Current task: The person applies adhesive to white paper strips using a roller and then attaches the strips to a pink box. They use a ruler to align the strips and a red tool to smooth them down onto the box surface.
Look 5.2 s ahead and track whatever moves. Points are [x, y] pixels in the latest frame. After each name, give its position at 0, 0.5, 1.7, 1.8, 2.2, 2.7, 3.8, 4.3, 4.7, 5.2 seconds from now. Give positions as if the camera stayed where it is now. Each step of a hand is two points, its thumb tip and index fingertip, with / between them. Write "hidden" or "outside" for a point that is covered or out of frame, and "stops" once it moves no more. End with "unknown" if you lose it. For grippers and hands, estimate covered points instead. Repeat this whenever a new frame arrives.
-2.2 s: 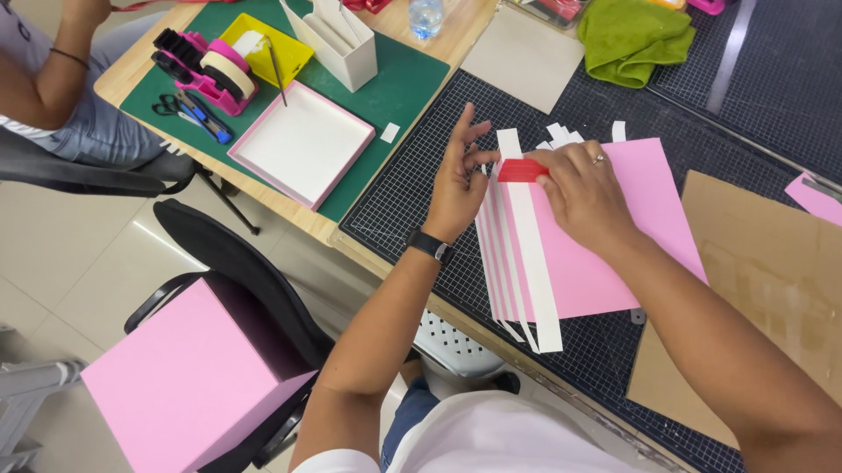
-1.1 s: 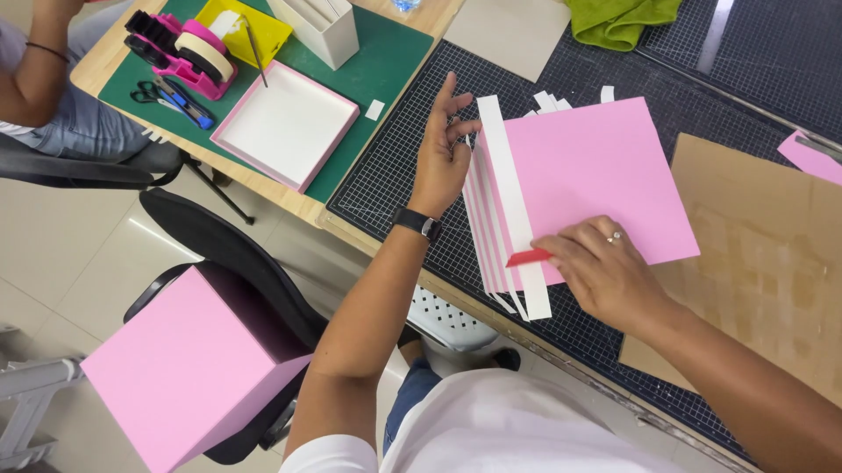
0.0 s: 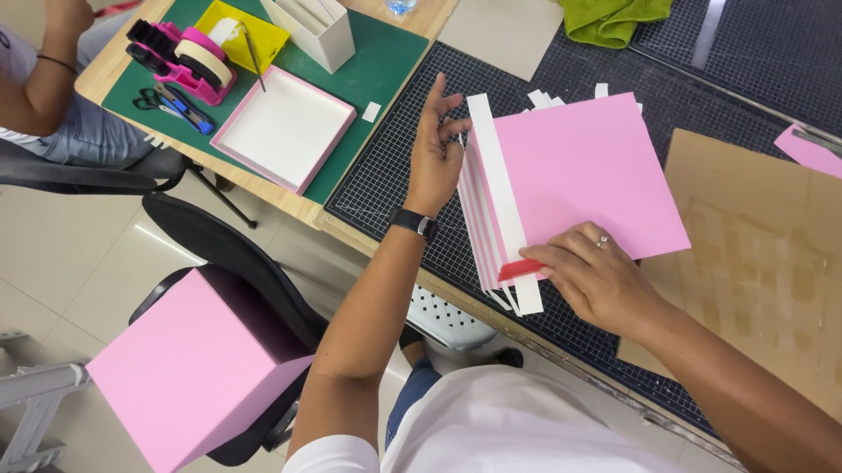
red plastic squeegee: [522, 268] [528, 261] [476, 112] [477, 109] [475, 105] [475, 101] [513, 262] [715, 292] [610, 298] [615, 306]
left hand: [451, 146]/[436, 81] [453, 143]/[434, 81] [452, 140]/[430, 76] [453, 140]/[429, 77] [451, 143]/[429, 73] [450, 144]/[430, 74] [449, 149]/[431, 79] [589, 219]/[610, 150] [585, 254]/[655, 217] [563, 260]/[629, 220]
right hand: [551, 274]/[526, 257] [548, 272]/[527, 242] [502, 116]/[486, 91] [500, 116]/[484, 92] [497, 116]/[485, 86] [494, 118]/[484, 85] [541, 268]/[517, 254] [689, 298]/[717, 280] [613, 295]/[627, 286] [624, 251]/[630, 251]

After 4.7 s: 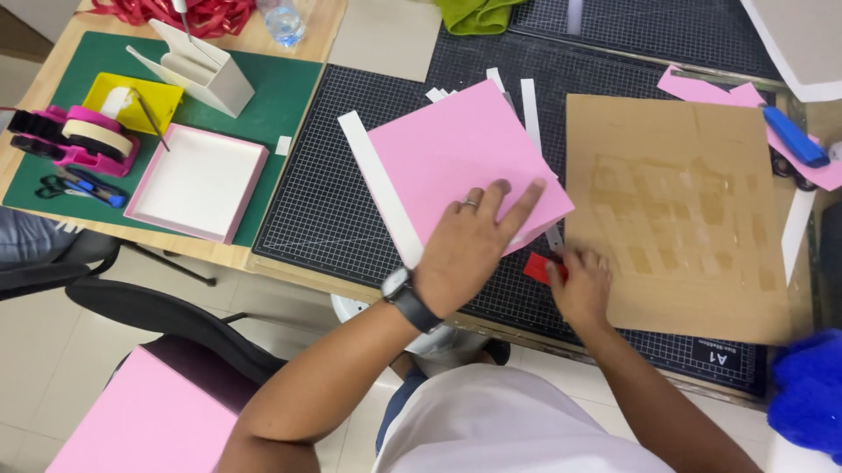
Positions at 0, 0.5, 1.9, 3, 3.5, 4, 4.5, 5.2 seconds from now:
steel ruler: [554, 238] hidden [422, 221] [391, 212] [393, 212] [395, 213] stops
left hand: [489, 236]/[535, 187] [468, 248]/[510, 196] [368, 142]/[300, 115] [386, 205]/[390, 179] [387, 202]/[391, 179] [396, 206]/[391, 181] stops
right hand: [549, 264]/[561, 253] [553, 221]/[560, 219] [474, 317]/[480, 299] [454, 307]/[457, 289] [452, 306]/[454, 285] stops

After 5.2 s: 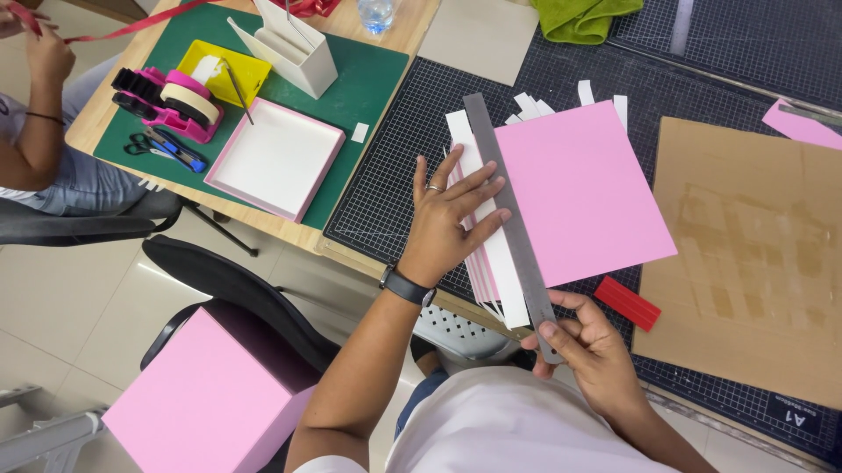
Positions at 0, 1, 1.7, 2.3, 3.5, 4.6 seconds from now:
left hand: [507, 214]/[502, 183] [505, 216]/[501, 185] [505, 216]/[500, 186] [505, 216]/[500, 184] [405, 269]/[393, 262] [415, 302]/[394, 281]
right hand: [545, 327]/[545, 300] [543, 329]/[543, 298] [545, 329]/[543, 300] [548, 332]/[544, 300] [614, 194]/[634, 185] [610, 201]/[629, 174]

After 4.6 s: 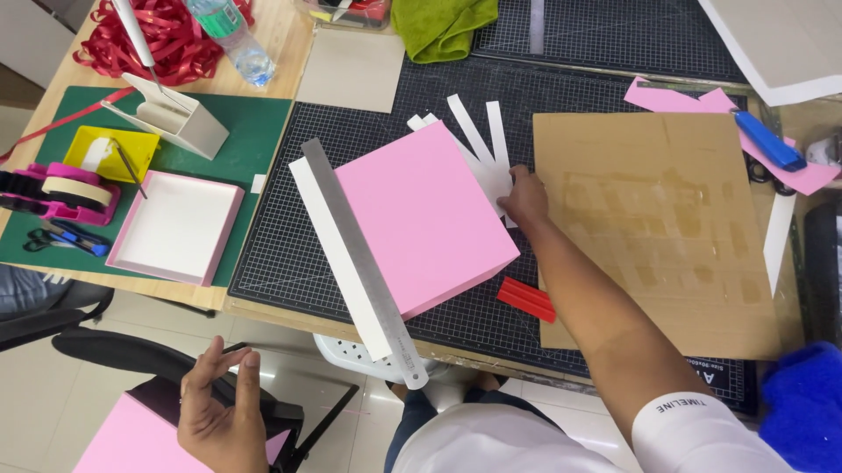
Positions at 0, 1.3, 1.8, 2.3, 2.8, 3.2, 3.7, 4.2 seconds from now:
left hand: [253, 357]/[219, 343] [635, 380]/[651, 361] [605, 312]/[607, 278] [608, 319]/[612, 291] [613, 313]/[619, 294] [613, 317]/[614, 297] stops
right hand: [500, 200]/[513, 172] [604, 277]/[613, 278] [609, 287]/[611, 283] [753, 323]/[757, 316] outside outside outside outside

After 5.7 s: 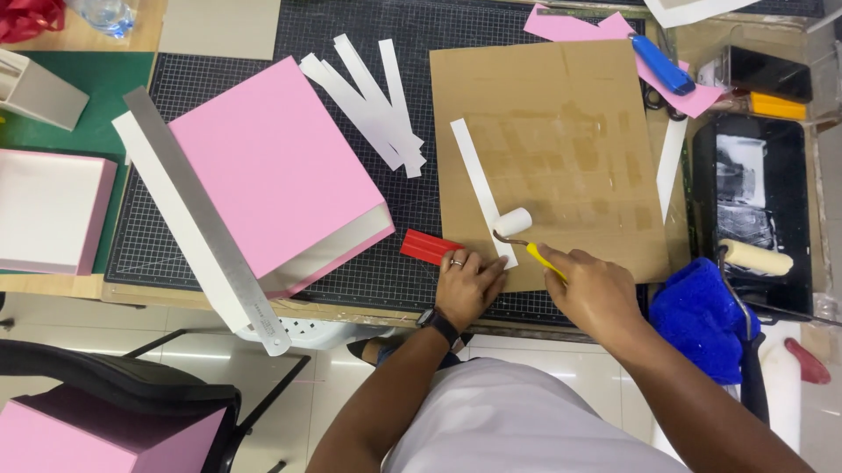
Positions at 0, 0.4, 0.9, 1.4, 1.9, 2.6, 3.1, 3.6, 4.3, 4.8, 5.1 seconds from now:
small glue roller with yellow handle: [531, 246] [527, 262] [511, 238] [487, 189] [473, 160] [502, 150] [483, 169] [478, 147] [516, 242] [517, 262] [516, 260]
right hand: [552, 271]/[542, 252] [541, 284]/[537, 270] [523, 259]/[519, 245] [497, 208]/[494, 195] [481, 179]/[479, 162] [519, 175]/[519, 157] [492, 189]/[491, 174] [494, 160]/[492, 146] [537, 260]/[530, 241] [535, 285]/[532, 272] [533, 279]/[531, 263]

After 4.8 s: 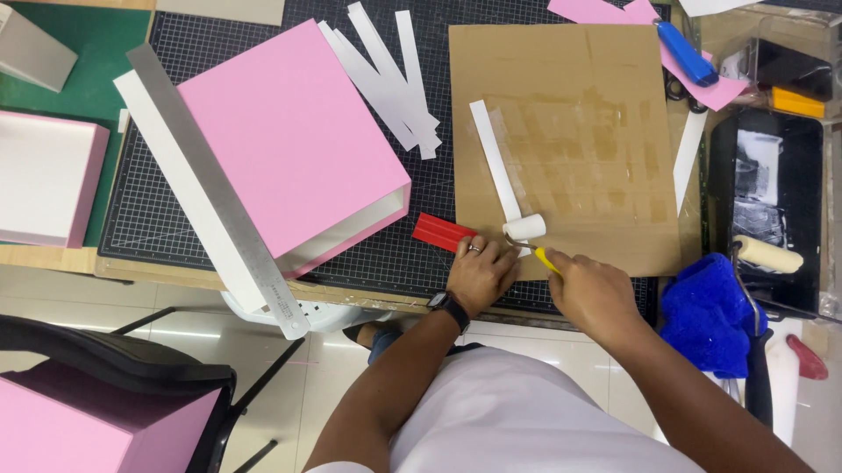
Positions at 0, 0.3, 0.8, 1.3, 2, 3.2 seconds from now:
small glue roller with yellow handle: [538, 250] [537, 247] [505, 157] [627, 134] [806, 265] [805, 264]
left hand: [521, 265]/[516, 255] [521, 264]/[517, 254] [518, 266]/[516, 252] [525, 270]/[524, 254] [523, 270]/[523, 247] [489, 277]/[486, 274]
right hand: [554, 274]/[550, 261] [553, 268]/[549, 252] [511, 180]/[509, 161] [633, 167]/[643, 135] [808, 287]/[822, 281] [531, 241]/[547, 235]

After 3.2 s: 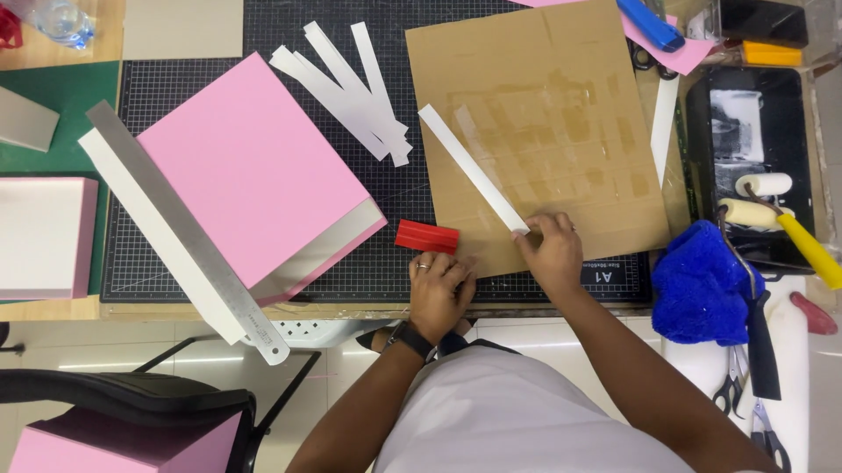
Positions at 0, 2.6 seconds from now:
white paper strip: [474, 171] [167, 180]
left hand: [474, 276]/[470, 273] [2, 47]/outside
right hand: [514, 233]/[529, 225] [308, 287]/[308, 295]

